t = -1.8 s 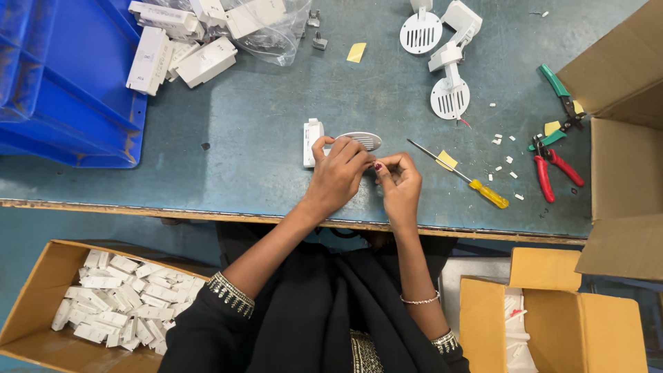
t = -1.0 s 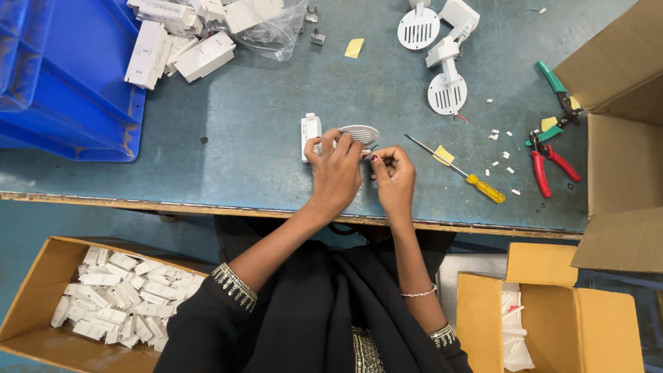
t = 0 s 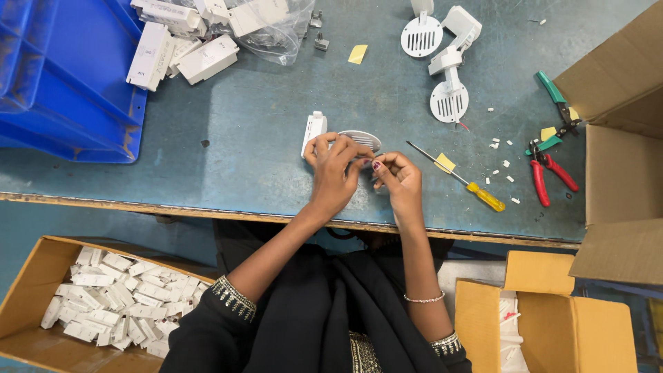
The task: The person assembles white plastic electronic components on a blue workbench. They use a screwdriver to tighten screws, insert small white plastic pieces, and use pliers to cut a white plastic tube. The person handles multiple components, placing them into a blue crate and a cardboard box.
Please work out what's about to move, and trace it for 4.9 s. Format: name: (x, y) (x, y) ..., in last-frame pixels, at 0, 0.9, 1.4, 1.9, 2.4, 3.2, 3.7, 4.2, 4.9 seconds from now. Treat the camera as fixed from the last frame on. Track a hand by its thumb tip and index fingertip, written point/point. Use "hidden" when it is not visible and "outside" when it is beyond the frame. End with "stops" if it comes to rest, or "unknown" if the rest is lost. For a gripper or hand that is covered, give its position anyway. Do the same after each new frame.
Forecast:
white track light mount with round slotted plate: (338, 141) (343, 141) (343, 138) (340, 138) (340, 141) (342, 143) (331, 143) (310, 148) (309, 134)
left hand: (363, 160)/(369, 156) (374, 166)/(374, 159) (381, 172)/(370, 162) (373, 159)/(370, 152) (375, 167)/(376, 161) (361, 169)/(361, 166) (357, 161)/(360, 156) (362, 165)/(362, 148) (354, 165)/(357, 136)
right hand: (376, 164)/(375, 161) (381, 165)/(379, 162) (378, 169)/(376, 168) (377, 167)/(373, 163) (374, 171)/(376, 168) (375, 170)/(378, 172) (369, 168)/(368, 166) (261, 101)/(257, 83) (214, 84)/(213, 66)

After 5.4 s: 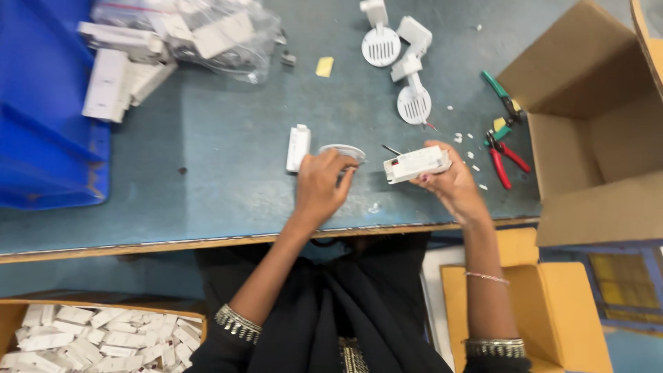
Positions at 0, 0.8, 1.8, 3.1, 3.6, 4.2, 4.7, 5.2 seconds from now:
white rectangular LED driver: (416, 164) (400, 174) (373, 203) stops
yellow-handled screwdriver: (392, 149) (392, 149) (392, 149) (392, 149) (392, 149) (392, 149) (392, 149) (509, 173)
left hand: (353, 172)/(352, 166) (353, 177)/(353, 170) (353, 185)/(352, 176) (356, 175)/(355, 169) (360, 173)/(353, 171) (358, 177)/(354, 171) (356, 184)/(354, 179) (357, 188)/(358, 181)
right hand: (423, 176)/(424, 141) (406, 188)/(393, 157) (360, 185)/(357, 174) (370, 174)/(366, 172) (367, 177)/(365, 175) (367, 177)/(364, 177) (447, 196)/(462, 180) (542, 176)/(547, 172)

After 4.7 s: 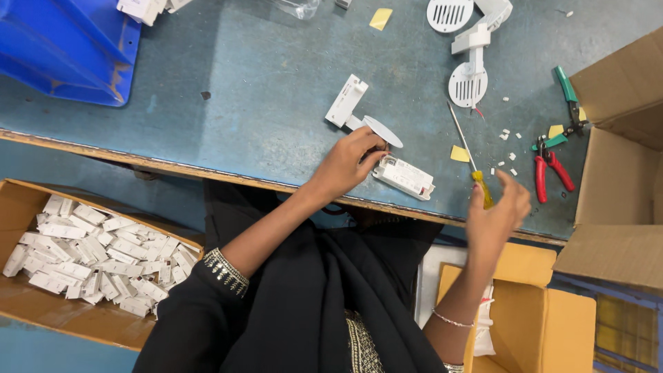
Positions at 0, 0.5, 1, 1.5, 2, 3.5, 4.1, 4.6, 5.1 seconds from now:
yellow-handled screwdriver: (474, 169) (561, 174) (509, 188) (470, 172) (463, 170) stops
right hand: (474, 188)/(495, 175) (590, 187)/(596, 184) outside/(580, 224) (574, 161)/(511, 198) (520, 170)/(502, 197) (519, 154)/(509, 189) (526, 151)/(515, 188) stops

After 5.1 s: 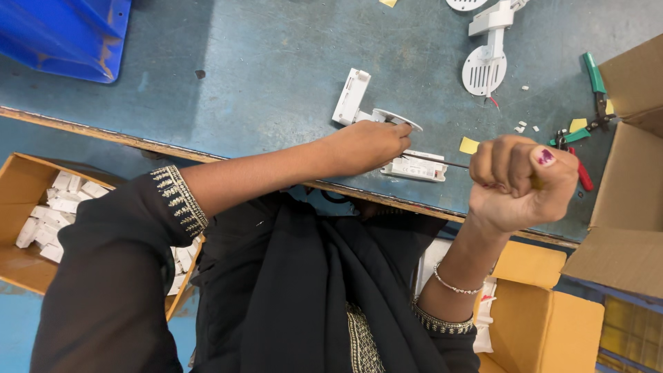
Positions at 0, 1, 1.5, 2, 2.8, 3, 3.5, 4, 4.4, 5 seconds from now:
yellow-handled screwdriver: (476, 168) (475, 168) (531, 195) (449, 195) (444, 197) (441, 197) (423, 186) (422, 190) stops
right hand: (549, 157)/(529, 195) (537, 158)/(525, 192) (608, 184)/(582, 212) (400, 183)/(418, 155) (395, 181)/(419, 157) (396, 182)/(417, 156) (395, 183)/(414, 154) (395, 185)/(414, 157) stops

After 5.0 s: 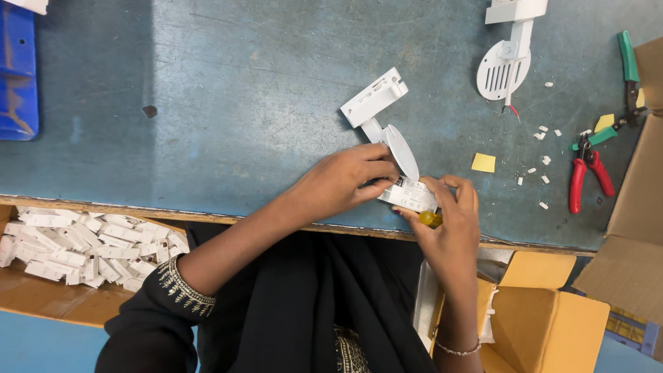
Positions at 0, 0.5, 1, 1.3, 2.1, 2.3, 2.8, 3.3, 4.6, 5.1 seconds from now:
yellow-handled screwdriver: (431, 219) (518, 260) (495, 235) (496, 236) (487, 221) (485, 221) (488, 224) (482, 224) (532, 212) (546, 175)
left hand: (389, 189)/(394, 179) (387, 186)/(385, 179) (385, 184)/(382, 178) (385, 184)/(383, 179) (386, 185)/(384, 178) (384, 185)/(383, 180) (386, 186)/(383, 183) (384, 184)/(382, 181) (395, 182)/(401, 175) (388, 174)/(394, 171)
right hand: (399, 212)/(422, 178) outside/(596, 332) (645, 272)/(564, 289) (648, 274)/(570, 291) (602, 253)/(582, 263) (598, 245)/(576, 259) (599, 249)/(577, 258) (594, 227)/(564, 251) (654, 213)/(585, 243) (590, 201)/(591, 199)

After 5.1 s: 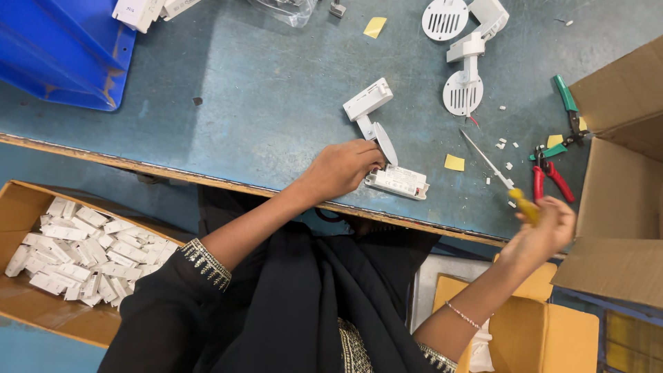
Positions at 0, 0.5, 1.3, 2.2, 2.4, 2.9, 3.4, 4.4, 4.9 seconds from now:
white track light mount with round slotted plate: (370, 121) (369, 121) (365, 115) (343, 109) (337, 107) (337, 105) (341, 106) (341, 115) (337, 136)
white rectangular LED driver: (398, 182) (395, 180) (393, 172) (383, 155) (383, 155) (383, 155) (383, 155) (385, 160) (382, 177)
yellow-handled screwdriver: (509, 185) (486, 185) stops
small gray plastic terminal cover: (337, 9) (337, 9) (337, 9) (337, 9) (337, 9) (384, 24) (425, 157) (397, 161) (396, 179)
left hand: (374, 167)/(378, 164) (368, 169)/(381, 161) (359, 154)/(381, 143) (364, 144)/(379, 106) (358, 141)/(379, 104) (352, 143)/(372, 104) (344, 141)/(357, 124) (357, 150)/(358, 132) (360, 162)/(357, 151)
right hand: (549, 205)/(550, 204) (379, 192)/(399, 162) (381, 187)/(399, 164) (391, 94)/(358, 62) (352, 17)/outside (395, 5)/(385, 7) (442, 152)/(430, 143) (389, 168)/(398, 147) (388, 186)/(399, 168)

